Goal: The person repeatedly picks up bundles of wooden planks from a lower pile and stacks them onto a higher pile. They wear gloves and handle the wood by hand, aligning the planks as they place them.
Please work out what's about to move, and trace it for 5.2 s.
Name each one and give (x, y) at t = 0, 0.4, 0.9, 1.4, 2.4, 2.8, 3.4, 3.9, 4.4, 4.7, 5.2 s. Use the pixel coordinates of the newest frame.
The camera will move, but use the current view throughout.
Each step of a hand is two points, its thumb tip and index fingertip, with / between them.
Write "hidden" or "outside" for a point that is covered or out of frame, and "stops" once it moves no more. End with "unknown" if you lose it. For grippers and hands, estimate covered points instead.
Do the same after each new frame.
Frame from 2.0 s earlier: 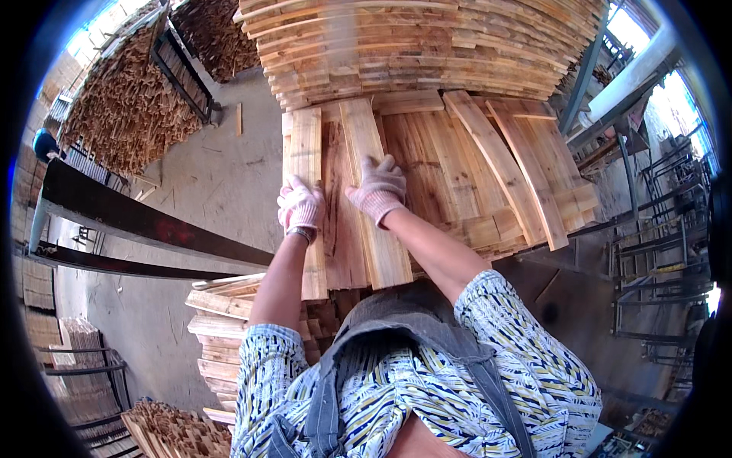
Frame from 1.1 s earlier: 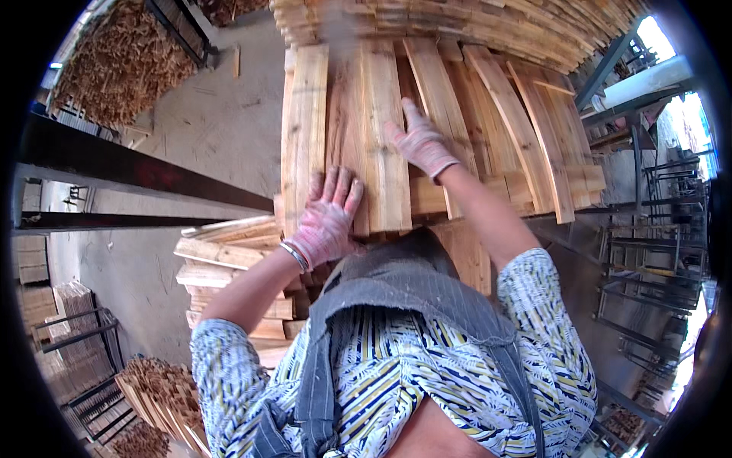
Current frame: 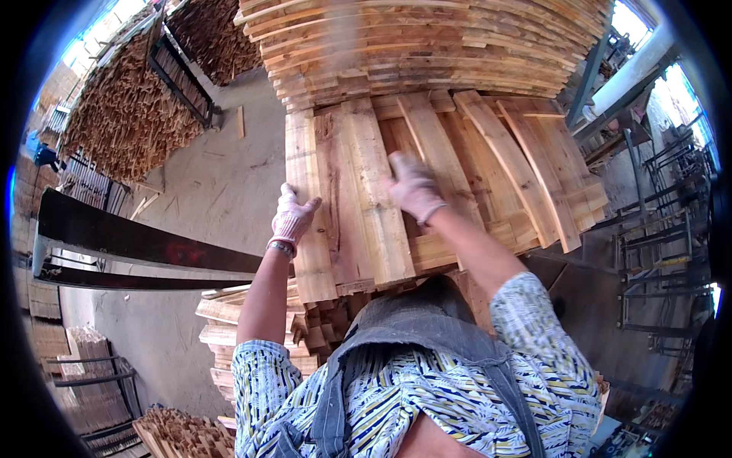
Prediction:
pale wooden plank: (308, 204) (310, 194) (303, 188) (310, 197) (336, 207) (322, 199) stops
narrow reddish wooden plank: (544, 172) (544, 172) (539, 147) (526, 160) (507, 190) hidden hidden hidden hidden hidden hidden
small bundle of wooden planks: hidden hidden hidden hidden hidden outside (302, 453) (289, 436) (283, 438) (291, 420) (301, 434)
left hand: (320, 201)/(292, 189) (321, 189)/(299, 183) (309, 185)/(292, 179) (317, 187)/(299, 183) (338, 201)/(322, 197) (418, 299)/(383, 289) (331, 445)/(335, 450) (304, 429)/(312, 435) (289, 422)/(293, 413) (297, 413)/(299, 404) (333, 427)/(337, 414)
right hand: (384, 179)/(393, 161) (416, 175)/(436, 152) (523, 148)/(545, 132) (517, 174)/(532, 142) (488, 181)/(495, 165) (473, 255)/(464, 236) (380, 403)/(390, 401) (350, 409)/(357, 404) (330, 395)/(335, 398) (300, 378)/(295, 360) (322, 426)/(316, 399)

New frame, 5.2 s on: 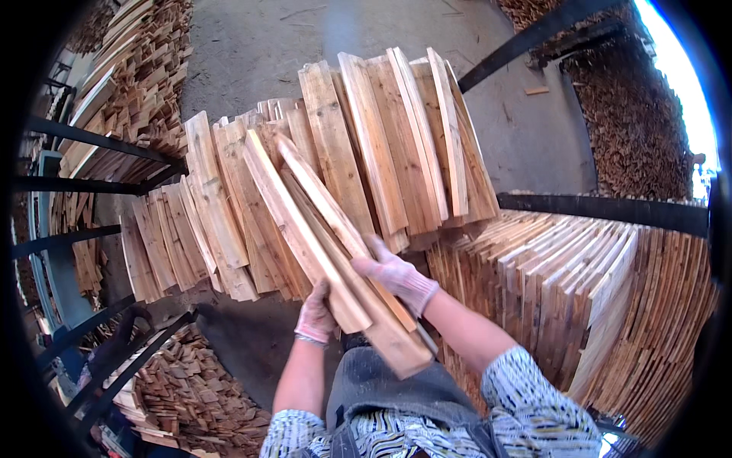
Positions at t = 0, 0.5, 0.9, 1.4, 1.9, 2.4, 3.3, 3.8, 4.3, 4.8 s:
small bundle of wooden planks: (332, 246) (545, 297) (670, 391) (610, 447) (589, 436) stops
left hand: (324, 280)/(335, 272) (411, 328)/(399, 291) (622, 403)/(610, 358) (598, 427)/(594, 423) (597, 416)/(605, 394) (593, 392)/(606, 382) (609, 364)/(617, 354) stops
right hand: (355, 278)/(376, 242) (479, 346)/(489, 251) (616, 409)/(634, 362) (592, 439)/(596, 429) (574, 431)/(577, 430) (576, 423)/(585, 421) (599, 393)/(601, 391) (604, 382)/(605, 382) (600, 395)/(602, 396) (596, 396)/(596, 393)

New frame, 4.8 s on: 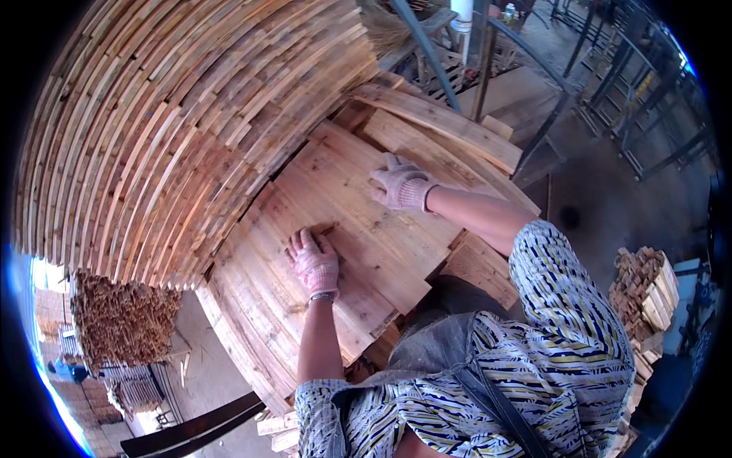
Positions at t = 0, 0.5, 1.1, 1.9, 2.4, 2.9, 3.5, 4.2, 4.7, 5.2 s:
small bundle of wooden planks: (446, 149) (449, 156) (456, 150) (450, 155) (444, 130) (455, 107) (470, 142) hidden hidden hidden
left hand: (321, 239)/(310, 233) (320, 239)/(306, 232) (324, 245)/(310, 239) (319, 241)/(305, 234) (323, 239)/(307, 231) (327, 245)/(313, 235) (400, 291)/(379, 289) (383, 451)/outside (368, 453)/outside (391, 454)/(396, 440)
right hand: (376, 194)/(376, 176) (429, 176)/(428, 143) (430, 142)/(428, 102) (445, 165)/(442, 116) (434, 143)/(430, 107) (437, 111)/(438, 92) (421, 172)/(412, 151) (375, 455)/(361, 444) (355, 454)/(341, 447) (410, 449)/(394, 441)

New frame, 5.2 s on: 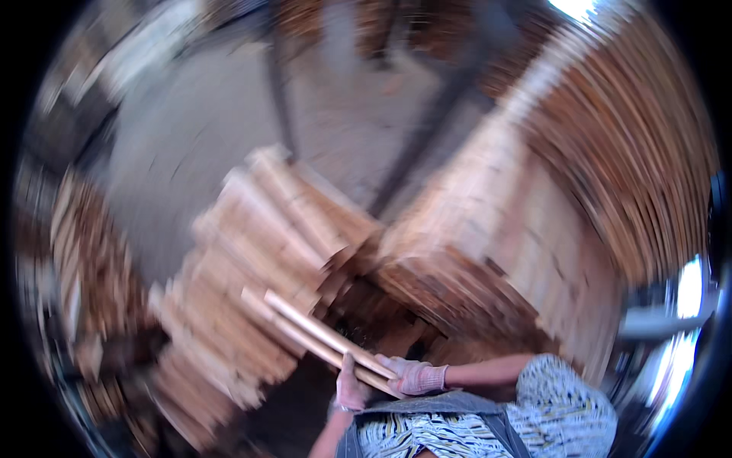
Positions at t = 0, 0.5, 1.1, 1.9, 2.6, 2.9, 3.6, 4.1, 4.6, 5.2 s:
long knotty wooden plank: (315, 343) (636, 229) (656, 283) (500, 314) (504, 279) (614, 128) (555, 184) (555, 169) (555, 176) (542, 173)
orange-brown wooden plank: (334, 338) (617, 260) (626, 361) (578, 355) (632, 286) (595, 299) (584, 305) (606, 257) (607, 260) hidden
left hand: (339, 355)/(361, 353) (567, 331)/(537, 300) (654, 314)/(650, 278) (505, 291)/(507, 295) (531, 259)/(514, 252) (651, 203)/(619, 165) (565, 206)/(571, 179) (561, 189)/(571, 163) (567, 191)/(575, 167) (549, 341)/(547, 317)
right hand: (386, 383)/(375, 355) (588, 368)/(613, 305) (621, 353)/(618, 350) (593, 350)/(578, 354) (616, 310)/(632, 304) (588, 318)/(599, 298) (580, 329)/(593, 306) (607, 270)/(607, 244) (611, 268)/(612, 246) (651, 346)/(677, 297)

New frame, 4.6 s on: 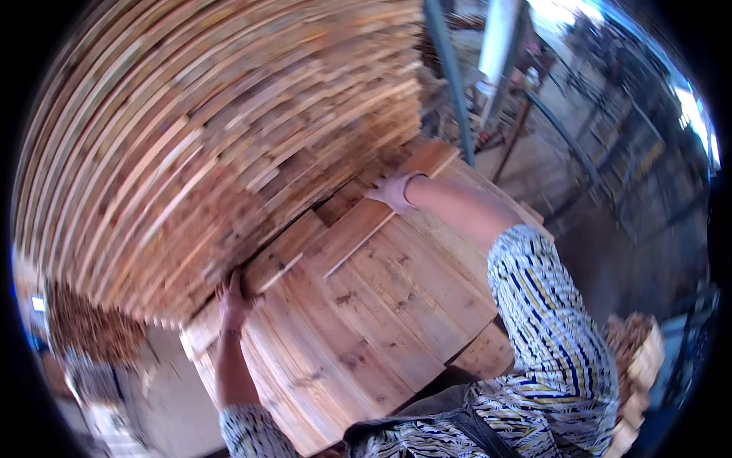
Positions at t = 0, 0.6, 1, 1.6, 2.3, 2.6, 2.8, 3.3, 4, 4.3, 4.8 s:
long knotty wooden plank: (252, 281) (247, 306) stops
light wooden plank: hidden hidden hidden hidden outside outside outside outside (329, 441) (338, 438) (334, 443)
tan wooden plank: hidden hidden hidden hidden outside outside outside outside (458, 319) (456, 320) (494, 310)
left hand: (261, 296)/(234, 268) (398, 453)/(375, 440) outside outside outside outside outside outside (361, 441)/(328, 417) (364, 446)/(335, 422) (367, 445)/(333, 418)
right hand: (397, 209)/(364, 191) outside outside outside outside outside outside outside (492, 330)/(467, 301) (491, 327)/(462, 300) (523, 313)/(489, 302)

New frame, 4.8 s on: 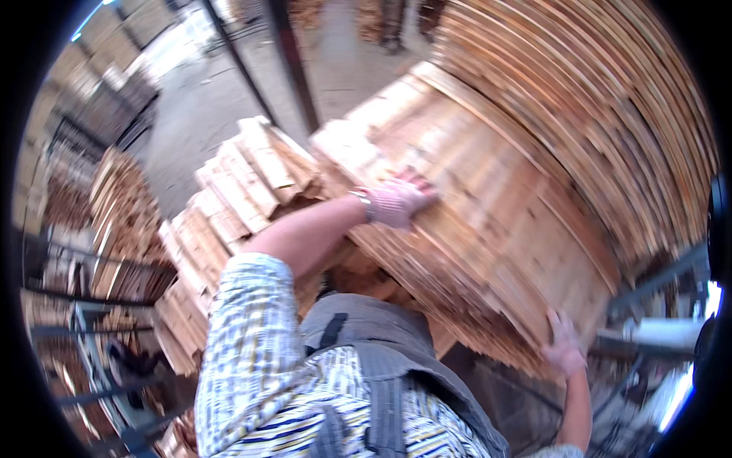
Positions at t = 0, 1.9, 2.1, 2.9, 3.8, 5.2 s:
light wooden plank: (400, 197) hidden hidden hidden hidden (431, 187)
large bundle of wooden planks: hidden (237, 185) (232, 180) (262, 220) (271, 249) (566, 255)
left hand: (406, 232)/(435, 192) (223, 201)/(223, 215) (227, 204)/(225, 215) (248, 255)/(255, 258) (242, 267)/(261, 267) (569, 193)/(571, 202)
right hand: (543, 348)/(551, 313) (246, 188)/(251, 178) (235, 178)/(250, 165) (293, 209)/(297, 220) (290, 238)/(284, 254) (612, 264)/(617, 260)

